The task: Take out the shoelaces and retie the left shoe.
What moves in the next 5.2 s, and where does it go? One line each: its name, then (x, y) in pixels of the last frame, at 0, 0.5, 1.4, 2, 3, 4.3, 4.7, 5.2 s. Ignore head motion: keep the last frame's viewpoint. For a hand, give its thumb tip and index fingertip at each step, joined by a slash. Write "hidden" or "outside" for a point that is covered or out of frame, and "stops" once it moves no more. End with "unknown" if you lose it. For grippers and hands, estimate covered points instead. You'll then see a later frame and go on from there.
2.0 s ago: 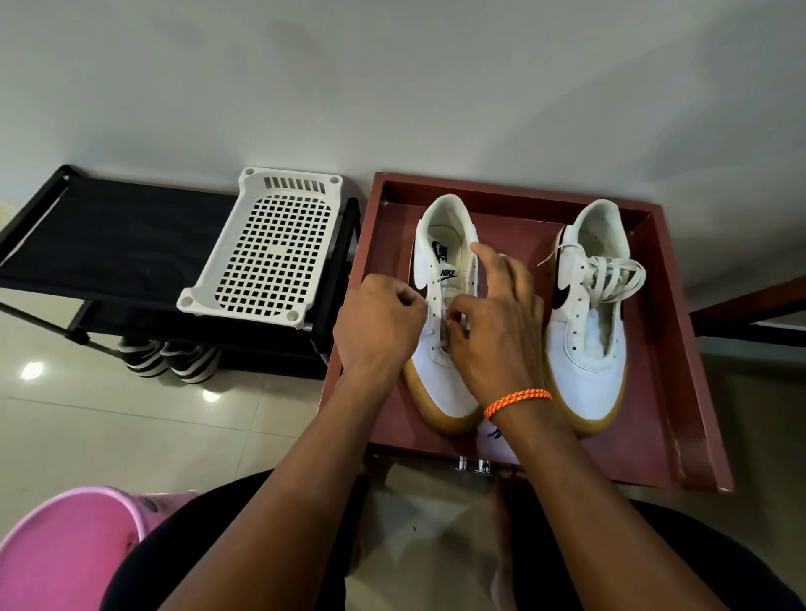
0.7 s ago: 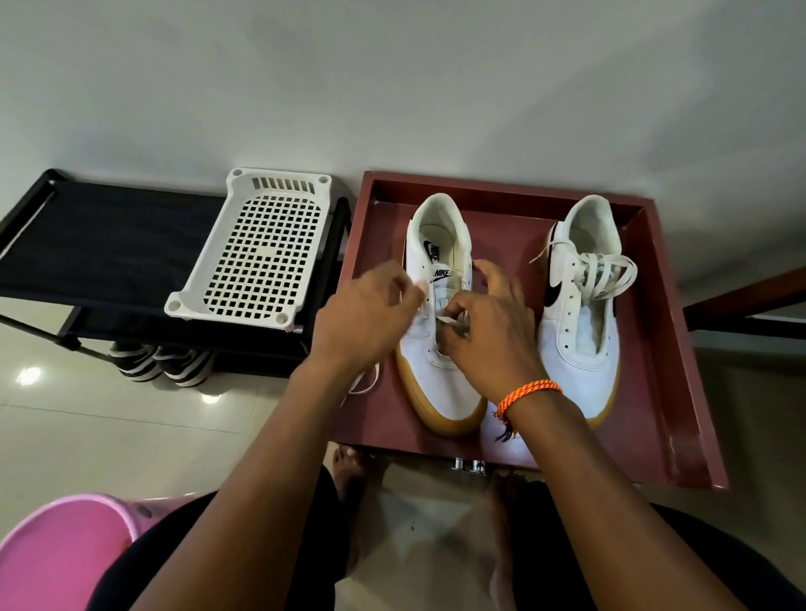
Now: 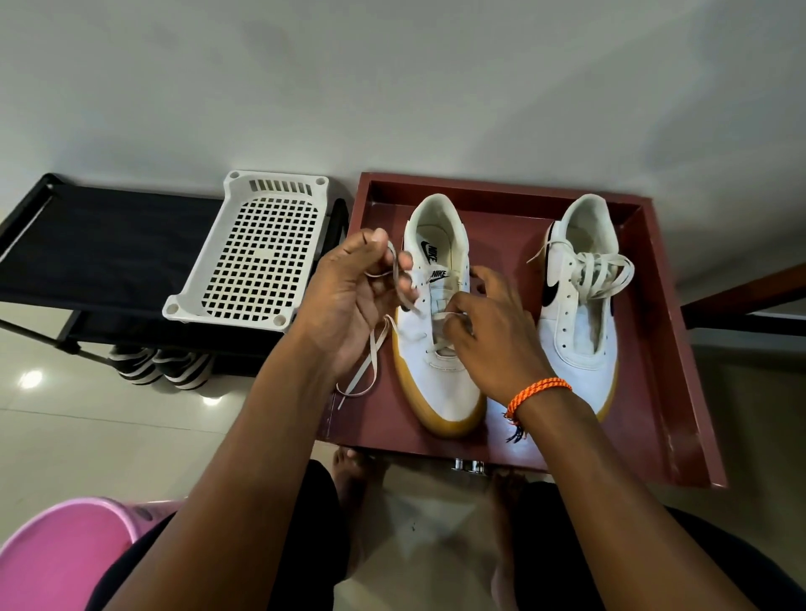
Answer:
white flat shoelace: (390, 315) (417, 315) (428, 319) (387, 321) (437, 305) (451, 295) (440, 280) (444, 297)
left hand: (389, 241)/(393, 262) (423, 293)/(419, 316) (422, 304)/(414, 328) (393, 246)/(398, 276) (419, 275)/(448, 283) (420, 260)/(438, 275) (407, 268)/(401, 300) (403, 276)/(416, 271)
right hand: (454, 318)/(449, 321) (454, 322)/(451, 325) (444, 332)/(441, 317) (445, 336)/(447, 319) (469, 278)/(466, 266) (481, 261)/(484, 266) (492, 261)/(492, 265) (478, 265)/(467, 280)

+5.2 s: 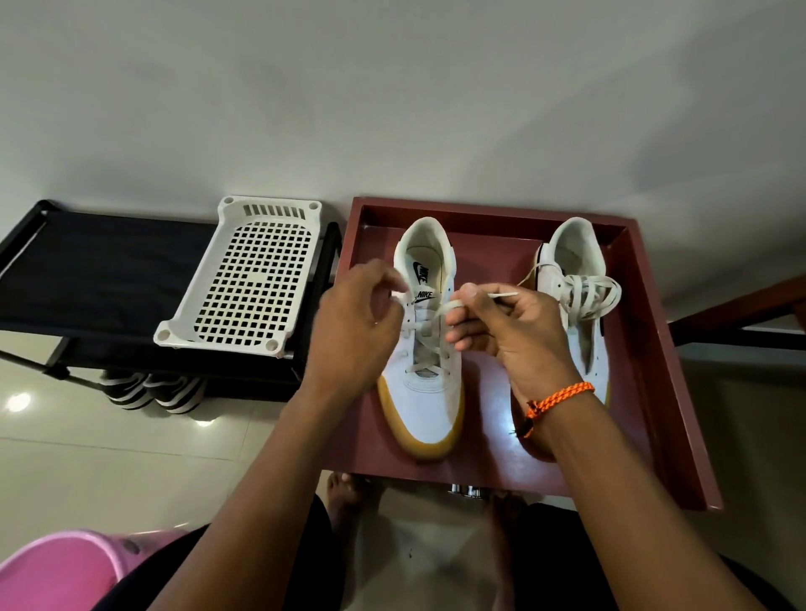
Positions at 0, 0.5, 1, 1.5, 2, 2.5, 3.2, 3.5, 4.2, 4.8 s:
white flat shoelace: (435, 321) (429, 328) (429, 337) (429, 349) (431, 347) (432, 349) (435, 345) (438, 340) (437, 340) (465, 321)
left hand: (394, 301)/(407, 296) (434, 315)/(439, 321) (431, 319)/(426, 317) (418, 318)/(418, 322) (430, 331)/(433, 339) (435, 333)/(437, 338) (451, 345)/(439, 335) (449, 347)/(440, 343) (452, 347)/(442, 340) (450, 345)/(441, 329)
right hand: (467, 290)/(457, 304) (451, 313)/(450, 311) (461, 313)/(457, 317) (448, 339)/(456, 324) (447, 344)/(455, 326) (449, 347)/(456, 330) (455, 339)/(454, 345) (462, 310)/(457, 315) (452, 334)/(455, 353) (533, 258)/(536, 270)

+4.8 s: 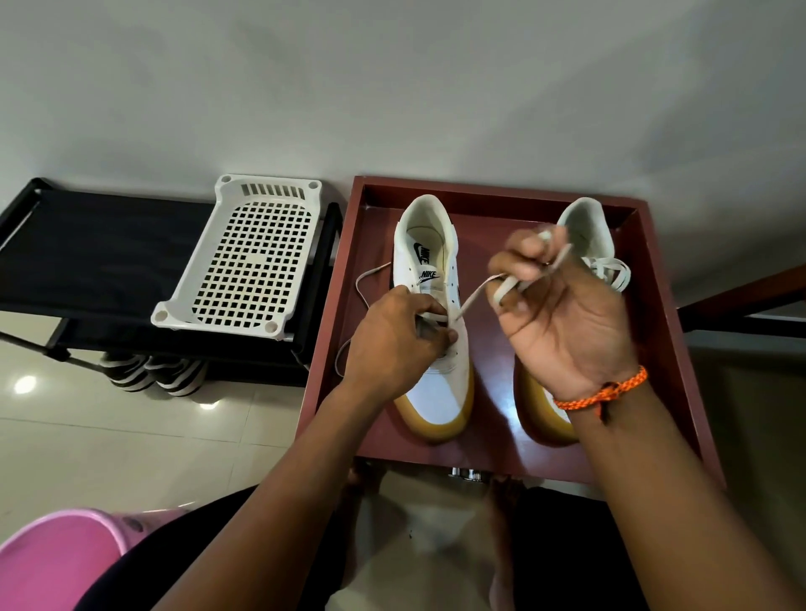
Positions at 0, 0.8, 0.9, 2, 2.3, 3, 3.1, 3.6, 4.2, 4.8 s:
white flat shoelace: (469, 302) (445, 321) (446, 320) (453, 309) (438, 312) (434, 317) (434, 321) (431, 333) (429, 329) (426, 327)
left hand: (453, 329)/(443, 312) (447, 330)/(445, 314) (453, 331)/(438, 314) (434, 276)/(450, 297) (433, 275)/(434, 307) (424, 312)/(403, 325) (429, 316)/(404, 331) (396, 301)/(403, 318) (403, 306)/(410, 327) (403, 316)/(414, 321)
right hand: (541, 235)/(545, 247) (454, 292)/(458, 307) (462, 284)/(467, 301) (498, 295)/(472, 252) (457, 287)/(437, 274) (450, 297)/(446, 289) (444, 302)/(439, 298) (436, 325)/(430, 323) stops

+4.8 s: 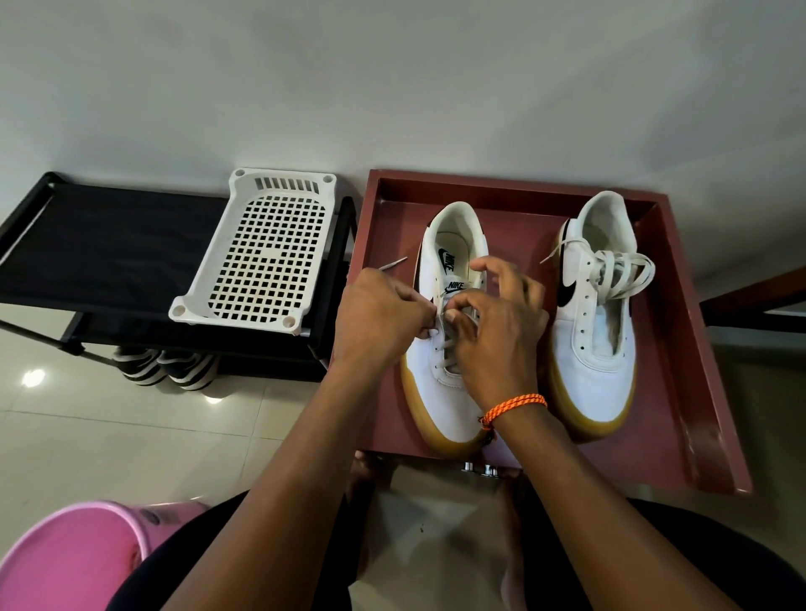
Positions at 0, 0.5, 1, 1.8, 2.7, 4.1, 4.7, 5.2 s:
white flat shoelace: (446, 322) (446, 325) (448, 326) (442, 319) (443, 315) (423, 320) (431, 302) (455, 300)
left hand: (423, 312)/(434, 316) (427, 319)/(430, 318) (436, 312)/(435, 316) (424, 263)/(421, 291) (441, 266)/(419, 312) (412, 260)/(409, 297) (415, 266)/(431, 267) (433, 261)/(459, 256)
right hand: (452, 321)/(445, 315) (450, 320)/(442, 315) (458, 324)/(452, 321) (457, 334)/(453, 325) (457, 334)/(453, 325) (453, 332)/(449, 314) (438, 330)/(432, 324) (532, 247)/(521, 242)

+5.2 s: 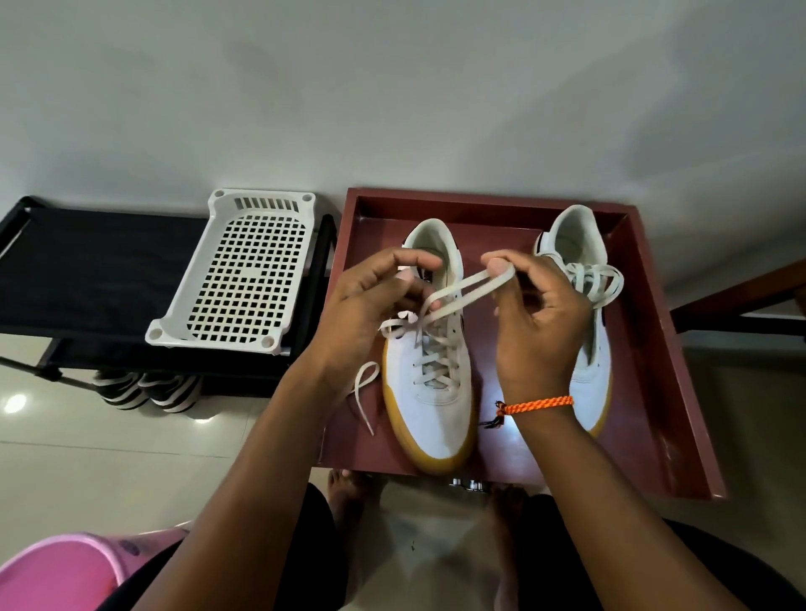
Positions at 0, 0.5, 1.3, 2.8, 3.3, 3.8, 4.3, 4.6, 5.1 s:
white flat shoelace: (431, 315) (418, 312) (435, 310) (438, 333) (441, 340) (439, 342) (440, 343) (441, 340) (450, 327)
left hand: (407, 277)/(433, 272) (334, 267)/(358, 268) (409, 285)/(425, 269) (438, 307)/(435, 304) (441, 324)/(440, 321) (439, 325)/(443, 321) (442, 328)/(447, 328) (454, 333)/(450, 334) (456, 332)/(452, 326)
right hand: (503, 262)/(492, 257) (529, 251)/(519, 251) (466, 282)/(460, 275) (481, 303)/(459, 287) (478, 317)/(460, 301) (465, 342)/(457, 304) (465, 334)/(459, 310) (462, 326)/(464, 334) (491, 268)/(485, 280)

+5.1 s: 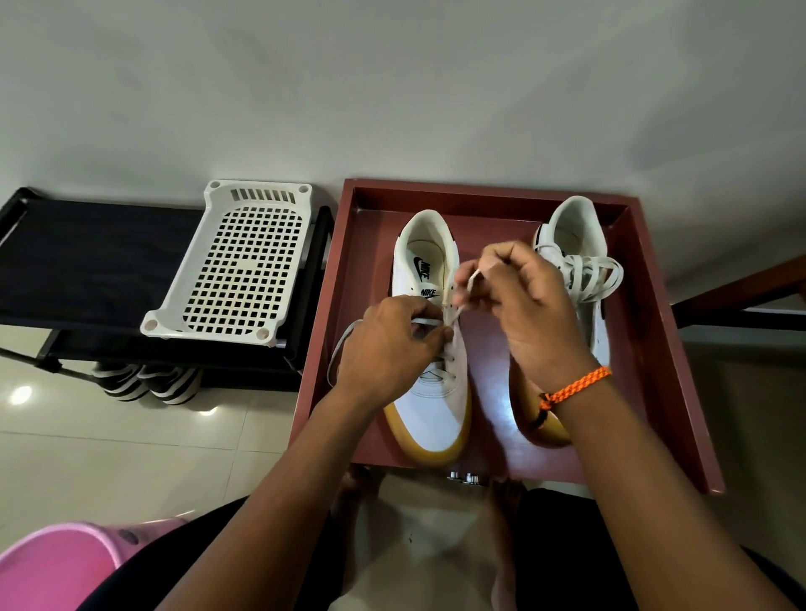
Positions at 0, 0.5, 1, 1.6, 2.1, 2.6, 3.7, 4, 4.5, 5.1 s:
white flat shoelace: (443, 320) (436, 327) (458, 303) (441, 323) (453, 312) (461, 303) (433, 336) (429, 340) stops
left hand: (450, 326)/(446, 320) (447, 327)/(442, 325) (448, 325)/(438, 313) (445, 327)/(442, 316) (446, 326)/(436, 321) (452, 329)/(425, 296) (431, 313)/(404, 265) (383, 298)/(394, 307) (389, 310)/(398, 323) (408, 303)/(407, 318)
right hand: (485, 260)/(478, 273) (453, 309)/(456, 336) (524, 231)/(520, 261) (453, 307)/(460, 331) (466, 269)/(459, 286) (488, 250)/(488, 274) (454, 283)/(447, 278) (440, 305)/(441, 310) (432, 324)/(422, 317) (433, 325)/(428, 324)

